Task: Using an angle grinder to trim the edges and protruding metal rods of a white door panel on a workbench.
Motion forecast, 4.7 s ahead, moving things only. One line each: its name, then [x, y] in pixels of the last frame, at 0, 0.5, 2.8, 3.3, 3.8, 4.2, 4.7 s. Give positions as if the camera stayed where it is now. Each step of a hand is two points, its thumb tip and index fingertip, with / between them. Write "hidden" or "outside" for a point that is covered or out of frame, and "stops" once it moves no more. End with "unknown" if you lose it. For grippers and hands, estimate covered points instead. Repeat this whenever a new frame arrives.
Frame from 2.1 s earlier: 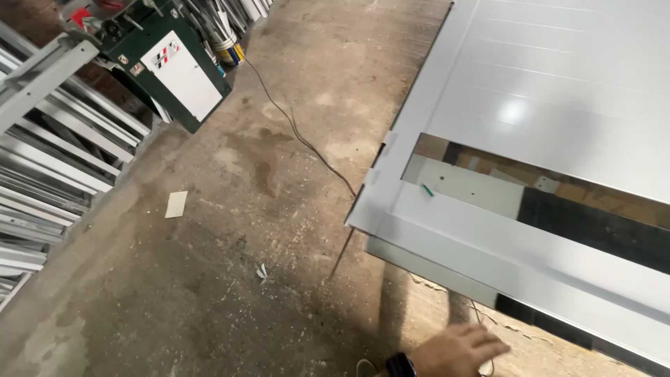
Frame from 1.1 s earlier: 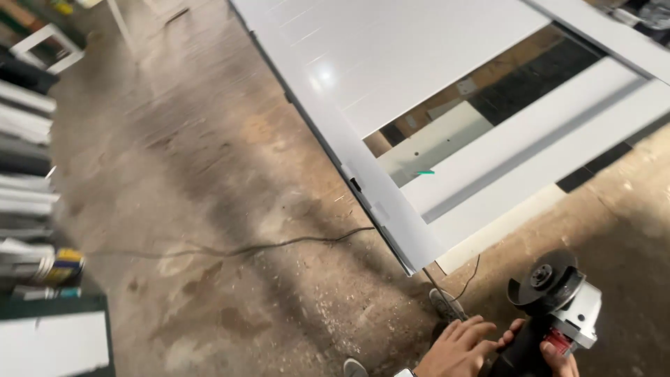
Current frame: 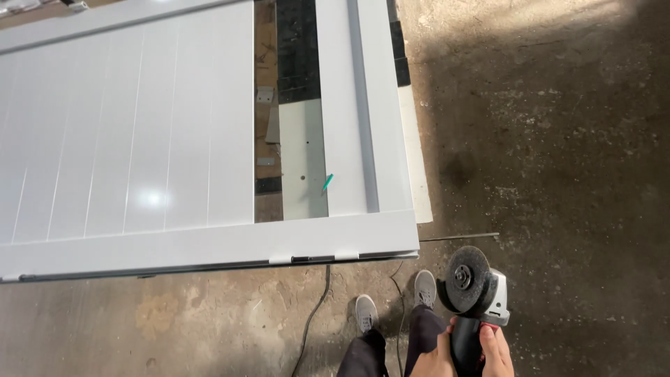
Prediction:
angle grinder: [473, 309] [480, 299] hidden hidden outside outside hidden
left hand: [453, 351]/[446, 327] [458, 342]/[447, 317] outside outside outside outside unknown

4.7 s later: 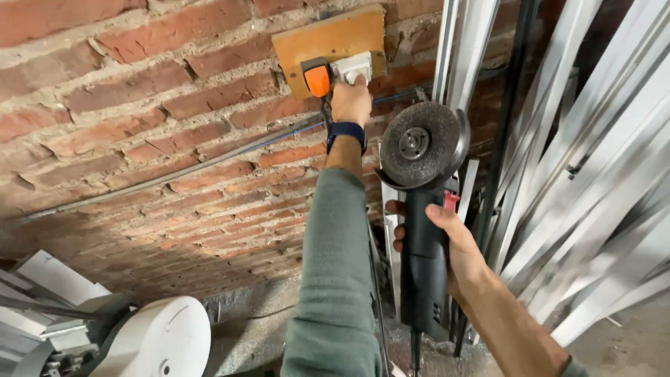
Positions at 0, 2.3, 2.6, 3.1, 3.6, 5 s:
left hand: [360, 77]/[360, 100] outside unknown

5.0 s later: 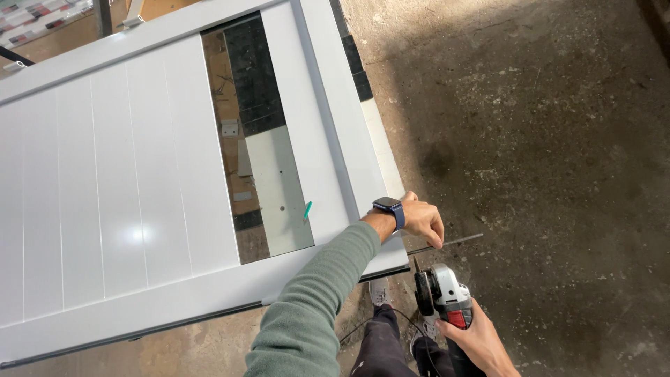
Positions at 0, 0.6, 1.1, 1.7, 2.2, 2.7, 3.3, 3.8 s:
thin metal rod piece: [448, 243] [433, 241] stops
left hand: [437, 249]/[436, 246] [422, 247]/[421, 244] [422, 247]/[420, 244] [422, 247]/[420, 244] [421, 248]/[420, 244] [422, 248]/[421, 244] [423, 248]/[423, 242] [424, 249]/[427, 243]
right hand: [437, 322]/[451, 304] [427, 321]/[441, 299] stops

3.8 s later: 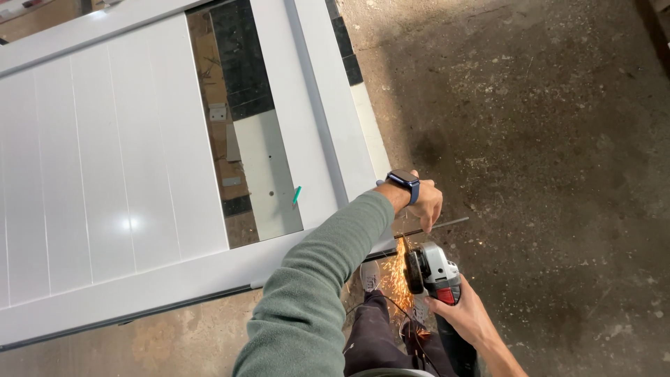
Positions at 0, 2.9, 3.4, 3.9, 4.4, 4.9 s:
angle grinder: [443, 290] hidden hidden [436, 264] [440, 272] [443, 273]
thin metal rod piece: [437, 226] [432, 219] [433, 220] [437, 218] [454, 215] [525, 233]
left hand: [423, 233]/[427, 227] [443, 214]/[453, 209] [445, 215]/[456, 210] [446, 215]/[457, 210] [468, 212]/[480, 211] [546, 241]/[562, 245]

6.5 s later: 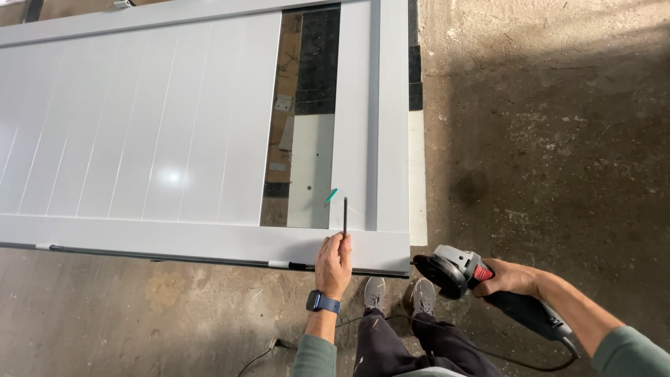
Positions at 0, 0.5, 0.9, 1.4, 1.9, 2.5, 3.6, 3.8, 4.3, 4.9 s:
angle grinder: [482, 281] [478, 283] [471, 275] [474, 276] [474, 273] [474, 275] [474, 283] [470, 287] [469, 294] [471, 268]
thin metal rod piece: [345, 223] [344, 222] [370, 216] [367, 203] [363, 195] [368, 195] [278, 123] stops
left hand: [347, 239]/[346, 238] [348, 236]/[346, 236] [361, 231]/[358, 229] [361, 219]/[356, 222] [359, 212]/[356, 218] [363, 214]/[360, 217] [388, 231]/[395, 221] [391, 234]/[397, 223] [378, 232]/[391, 219] [355, 227]/[361, 213]
right hand: [477, 294]/[473, 277] [471, 300]/[470, 259] [466, 294]/[477, 261] [481, 297]/[480, 252] [487, 280]/[481, 250] [482, 295]/[484, 252] [467, 298]/[459, 274] [464, 296]/[458, 292] [472, 290]/[453, 300] [465, 287]/[481, 251]

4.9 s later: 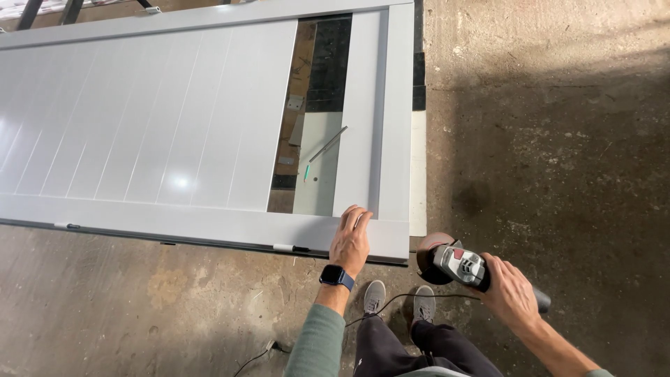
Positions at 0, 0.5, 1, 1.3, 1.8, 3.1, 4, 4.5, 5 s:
angle grinder: [474, 271] [477, 276] [503, 267] [507, 261] [472, 270] [471, 277] [470, 277] [472, 291] [473, 300]
left hand: [361, 227]/[368, 214] [337, 240]/[341, 227] [287, 253]/[272, 245] [268, 252]/[248, 250] [250, 256]/[231, 252] [256, 252]/[245, 251] [256, 249]/[245, 249] [231, 250]/[221, 253] outside/[453, 325]
right hand: [469, 290]/[484, 255] [486, 292]/[485, 255] [493, 292]/[530, 263] [493, 294]/[531, 261] [449, 296]/[493, 262] [450, 297]/[491, 272] [451, 298]/[485, 274] [457, 312]/[475, 285] [475, 306]/[466, 296]

